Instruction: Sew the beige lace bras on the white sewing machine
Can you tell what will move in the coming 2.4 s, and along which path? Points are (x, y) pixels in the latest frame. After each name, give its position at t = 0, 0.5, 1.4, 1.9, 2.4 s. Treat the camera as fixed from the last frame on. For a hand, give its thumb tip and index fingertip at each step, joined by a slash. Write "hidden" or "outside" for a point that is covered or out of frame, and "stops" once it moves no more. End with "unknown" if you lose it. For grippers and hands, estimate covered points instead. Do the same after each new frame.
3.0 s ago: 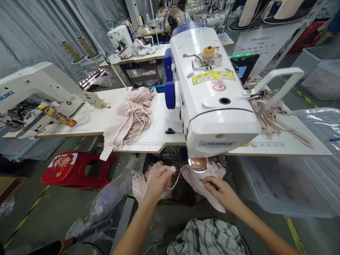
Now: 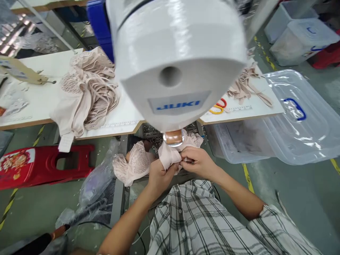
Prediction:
beige lace bra half: (172, 154) (169, 151) (181, 150) (182, 147) (179, 160)
left hand: (177, 162)/(177, 168) (174, 159)/(173, 163) (185, 157)/(181, 164) (185, 153)/(181, 154) (145, 172)/(149, 141)
right hand: (183, 161)/(182, 164) (181, 159)/(180, 160) (188, 157)/(186, 156) (186, 155)/(188, 158) (189, 155)/(185, 156)

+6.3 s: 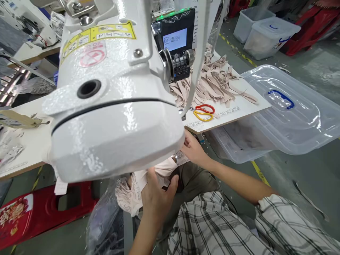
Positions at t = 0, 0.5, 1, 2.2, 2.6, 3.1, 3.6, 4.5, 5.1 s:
beige lace bra half: (163, 169) (188, 174) (178, 175) (182, 162) (179, 173) (171, 178) (169, 182) (162, 181) (162, 181)
red and yellow scissors: (201, 111) (201, 111) (201, 111) (201, 111) (200, 114) (198, 182) (198, 183) (189, 181) hidden
left hand: (170, 172)/(150, 156) (207, 214)/(190, 184) (178, 178)/(178, 194) (177, 175)/(172, 188) (171, 176)/(171, 183) (164, 174)/(167, 179) (161, 177)/(166, 182) (154, 176)/(157, 185) (171, 182)/(174, 195)
right hand: (173, 141)/(171, 134) (194, 163)/(189, 165) (178, 178)/(177, 177) (178, 179)/(177, 180) (202, 114)/(199, 110) (200, 189)/(196, 181) (198, 187)/(192, 179) (189, 185)/(183, 178) (179, 185)/(173, 182)

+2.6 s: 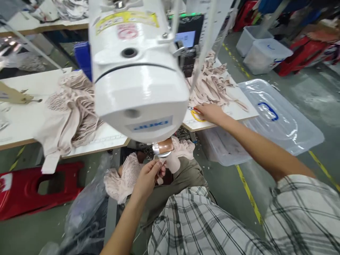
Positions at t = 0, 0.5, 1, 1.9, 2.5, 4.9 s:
beige lace bra half: (172, 160) (165, 164) (164, 167) (158, 166) (156, 166) (149, 160)
red and yellow scissors: (196, 113) (188, 171) (187, 172) (180, 170) hidden (200, 105)
left hand: (164, 161)/(162, 169) (158, 159)/(159, 166) (154, 163)/(158, 168) (148, 161)/(150, 170) (163, 166)/(164, 179) (163, 162)/(159, 145)
right hand: (198, 112)/(196, 109) (188, 177)/(185, 170) (187, 175)/(182, 168) (178, 173)/(174, 167) (170, 171)/(164, 169) unknown

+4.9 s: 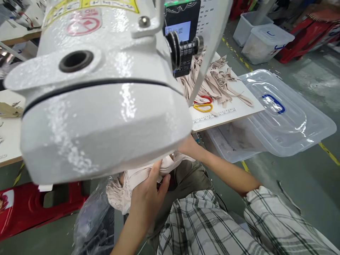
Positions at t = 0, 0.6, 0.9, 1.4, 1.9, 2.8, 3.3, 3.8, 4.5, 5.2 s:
beige lace bra half: (151, 171) (156, 170) (164, 167) (179, 165) (228, 187) (184, 196) (210, 173) (192, 160) stops
beige lace bra half: (118, 195) (118, 195) (118, 195) (118, 195) (118, 195) (118, 195) (118, 195) (120, 193) (185, 225) (207, 193)
left hand: (166, 174)/(160, 154) (166, 174)/(161, 155) (168, 173)/(163, 154) (170, 175)/(149, 155) (196, 204)/(188, 178) (179, 190)/(176, 185) (158, 174)/(161, 165) (132, 184)/(131, 180) (173, 177)/(172, 177) (187, 171)/(186, 176)

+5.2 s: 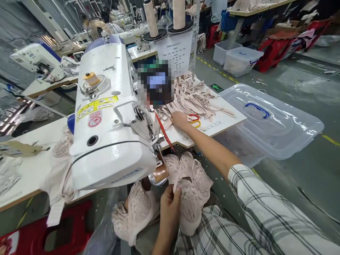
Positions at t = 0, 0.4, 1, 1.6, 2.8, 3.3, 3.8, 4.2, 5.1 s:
beige lace bra half: (187, 202) (181, 207) (180, 217) (157, 186) (151, 198) (156, 193) (158, 190) (162, 189) (162, 186)
beige bra strap: (171, 118) (176, 139) (178, 172) (165, 168) hidden hidden hidden (158, 174) (154, 177)
left hand: (180, 186)/(181, 192) (175, 190)/(174, 182) (177, 189)/(182, 200) (157, 182)/(158, 172) (158, 180)/(161, 173) (159, 180)/(162, 173) (160, 179)/(163, 173) (152, 185)/(156, 179) (156, 186)/(151, 178)
right hand: (169, 118)/(169, 119) (172, 140)/(174, 139) (182, 173)/(174, 174) (162, 161)/(164, 161) unknown

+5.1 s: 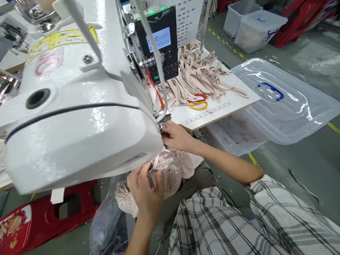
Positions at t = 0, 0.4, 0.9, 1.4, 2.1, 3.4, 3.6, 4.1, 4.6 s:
beige lace bra half: (169, 174) (172, 165) (171, 162) (174, 163) (170, 165) (170, 177) (178, 186) (193, 181) (178, 180)
beige bra strap: (157, 161) hidden hidden hidden hidden (157, 158) (163, 161) (187, 156) (208, 152)
left hand: (159, 171)/(153, 162) (175, 168)/(167, 156) (173, 167)/(166, 154) (172, 167)/(168, 153) (158, 171)/(148, 159) (156, 164)/(150, 159) (176, 177)/(181, 176) (174, 189)/(171, 193) (142, 176)/(144, 175)

